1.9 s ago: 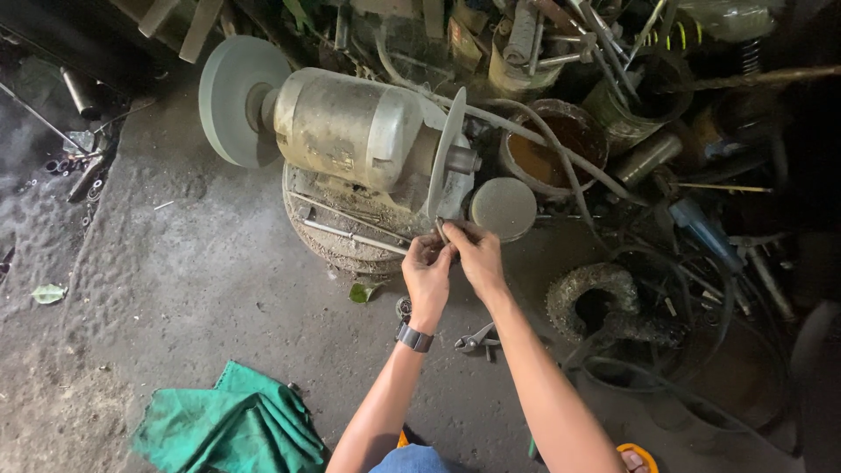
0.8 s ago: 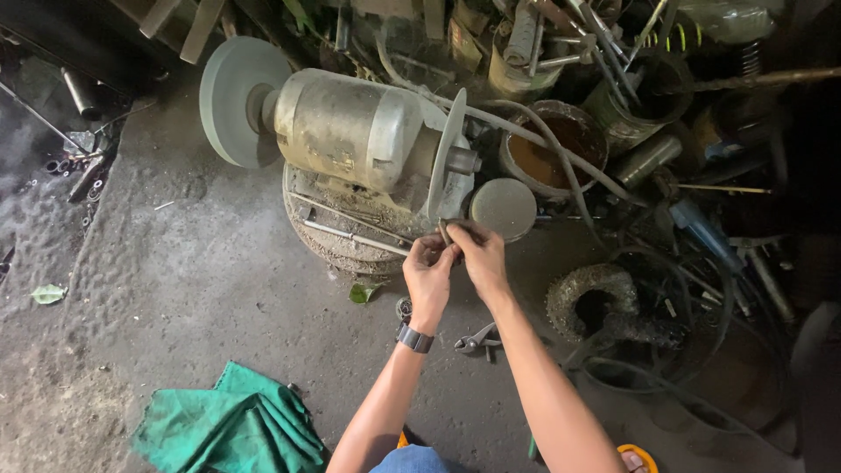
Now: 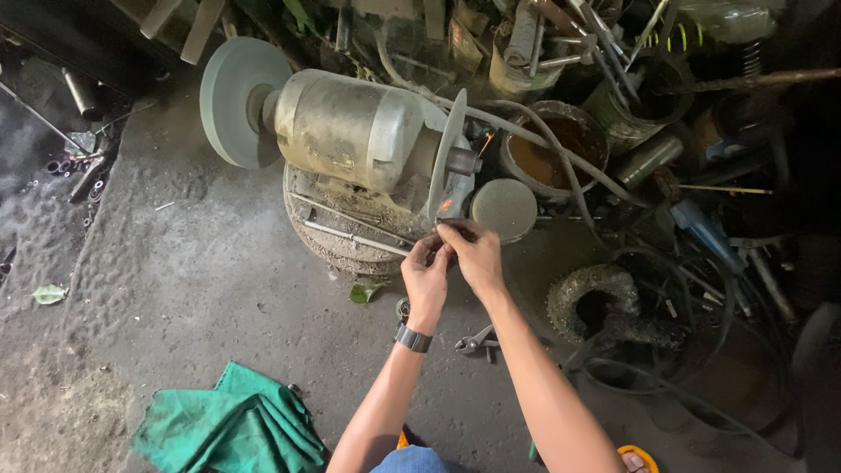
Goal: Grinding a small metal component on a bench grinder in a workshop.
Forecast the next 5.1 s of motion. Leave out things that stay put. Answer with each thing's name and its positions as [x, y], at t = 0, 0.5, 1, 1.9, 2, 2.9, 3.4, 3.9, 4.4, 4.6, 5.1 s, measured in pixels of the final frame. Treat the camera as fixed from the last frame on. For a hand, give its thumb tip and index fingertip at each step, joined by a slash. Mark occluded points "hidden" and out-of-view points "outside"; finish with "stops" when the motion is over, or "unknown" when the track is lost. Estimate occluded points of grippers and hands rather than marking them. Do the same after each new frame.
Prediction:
short cylindrical metal rod: [443, 234] [449, 252] [458, 284] [459, 317] stops
silver metal pliers: [476, 342] [476, 342] [476, 342] [476, 342] [476, 342] [476, 342] [474, 341] [467, 303] [468, 301] [468, 300] [480, 353]
left hand: [446, 246]/[444, 237] [452, 264]/[450, 252] [460, 297]/[454, 288] [427, 304]/[424, 294] [430, 300]/[429, 288] [437, 301]/[441, 292] [422, 298]/[429, 288] [435, 296]/[440, 289] [442, 298]/[443, 288] stops
right hand: [444, 228]/[440, 226] [453, 248]/[452, 242] [470, 251]/[465, 250] [448, 291]/[448, 292] [445, 290]/[445, 292] [475, 307]/[467, 299] [491, 354]/[498, 340] [472, 310]/[482, 300] [475, 307]/[489, 311] [480, 308]/[488, 301] [504, 361]/[483, 342]

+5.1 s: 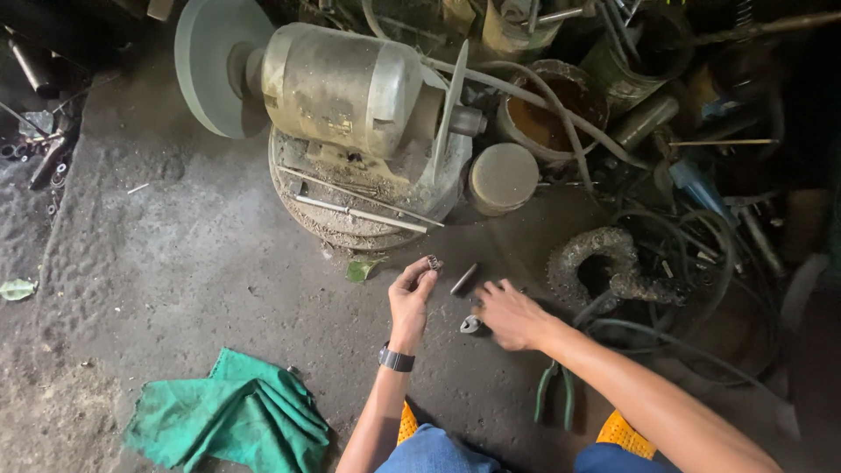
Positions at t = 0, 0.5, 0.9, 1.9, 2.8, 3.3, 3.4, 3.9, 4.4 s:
short cylindrical metal rod: [464, 279] [464, 279] [464, 279] [464, 279] [479, 242] [473, 235] [474, 236] [481, 233] [490, 158]
small metal bearing cage ring: [434, 263] [393, 277] [384, 301] [430, 266] hidden hidden hidden hidden hidden
left hand: [433, 274]/[430, 261] [401, 285]/[398, 280] [392, 304]/[380, 295] [428, 270]/[427, 265] [434, 262]/[438, 261] [433, 240]/[437, 236] [431, 239]/[437, 236] [450, 239]/[451, 229] [471, 174]/[481, 169]
right hand: [502, 327]/[480, 311] [423, 281]/[424, 276] [415, 289]/[416, 283] [438, 263]/[438, 259] [486, 241]/[478, 235] [476, 234]/[468, 233] [475, 235]/[466, 233] [478, 242]/[477, 230] [491, 172]/[485, 159]

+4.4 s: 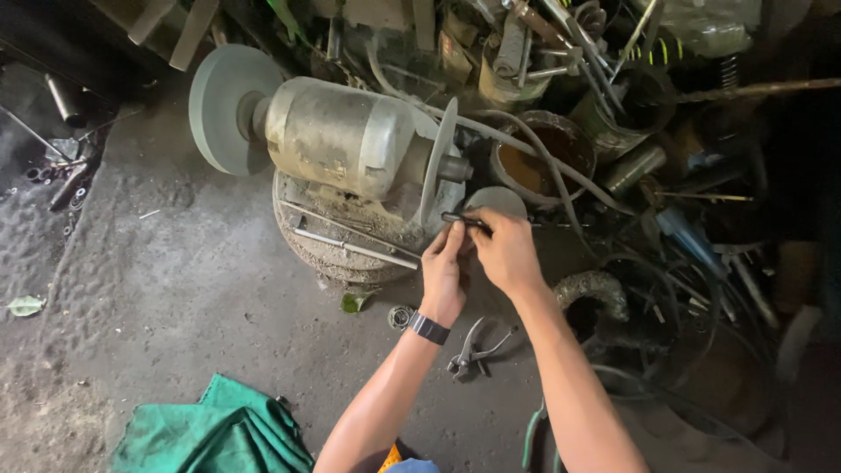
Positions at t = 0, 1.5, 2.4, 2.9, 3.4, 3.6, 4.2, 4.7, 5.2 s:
short cylindrical metal rod: [464, 219] [455, 222] [456, 256] [454, 239] [454, 237] [454, 236] [452, 240] [452, 239] [444, 243]
left hand: [456, 225]/[468, 220] [444, 226]/[454, 226] [445, 264]/[449, 258] [444, 255]/[443, 244] stops
right hand: [473, 227]/[468, 213] [458, 227]/[456, 218] [453, 256]/[452, 249] [445, 237]/[438, 241] [441, 236]/[438, 234] [440, 236]/[440, 232] [445, 237]/[437, 237] stops

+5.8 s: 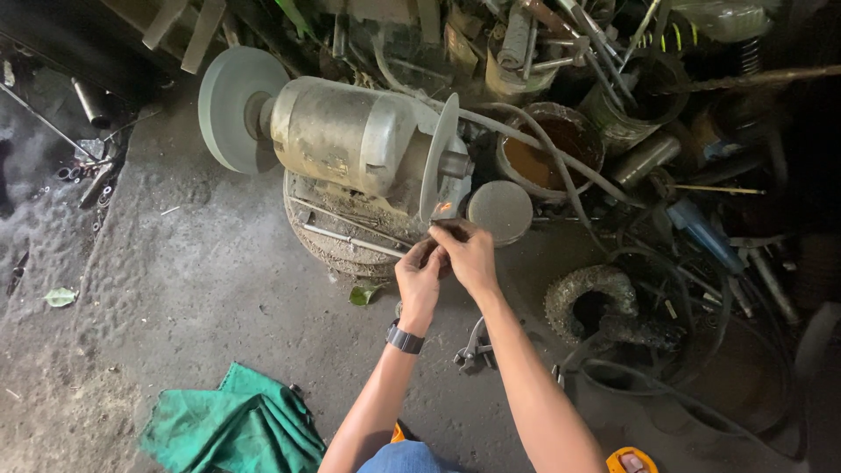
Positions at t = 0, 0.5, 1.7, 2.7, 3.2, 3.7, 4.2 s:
short cylindrical metal rod: [447, 230] [438, 235] [444, 232] [439, 234] [443, 233] [445, 232] [440, 250]
left hand: [439, 248]/[442, 240] [441, 248]/[439, 238] [442, 247]/[439, 242] [442, 247]/[441, 240] [440, 248]/[439, 238] [439, 248]/[442, 240] [445, 265]/[445, 252]
right hand: [434, 230]/[435, 231] [441, 228]/[433, 230] [438, 228]/[433, 229] [442, 229]/[438, 227] [439, 231]/[436, 230] [435, 231]/[437, 227] [446, 247]/[446, 240]

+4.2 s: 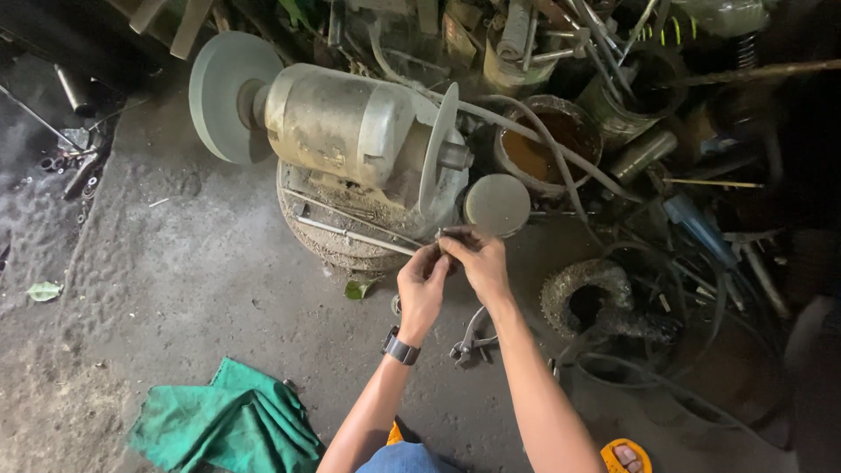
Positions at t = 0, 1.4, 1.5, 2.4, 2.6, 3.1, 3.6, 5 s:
short cylindrical metal rod: [443, 243] [393, 327] stops
silver metal pliers: [469, 343] [469, 343] [469, 343] [469, 343] [469, 343] [473, 346] [455, 293] [472, 337]
small metal bearing cage ring: hidden [402, 303] [409, 297] [430, 285] stops
left hand: [445, 258]/[444, 245] [408, 314]/[400, 306] [409, 303]/[411, 299] [428, 297]/[432, 289] [427, 295]/[431, 286] [414, 290]/[420, 286] [417, 287]/[422, 280] [422, 298]/[425, 288]
right hand: [446, 240]/[445, 233] [438, 289]/[439, 290] [437, 286]/[437, 286] [445, 274]/[452, 286] [475, 336]/[476, 298] [496, 355]/[486, 333] [458, 304]/[469, 289] [468, 318]/[466, 307]

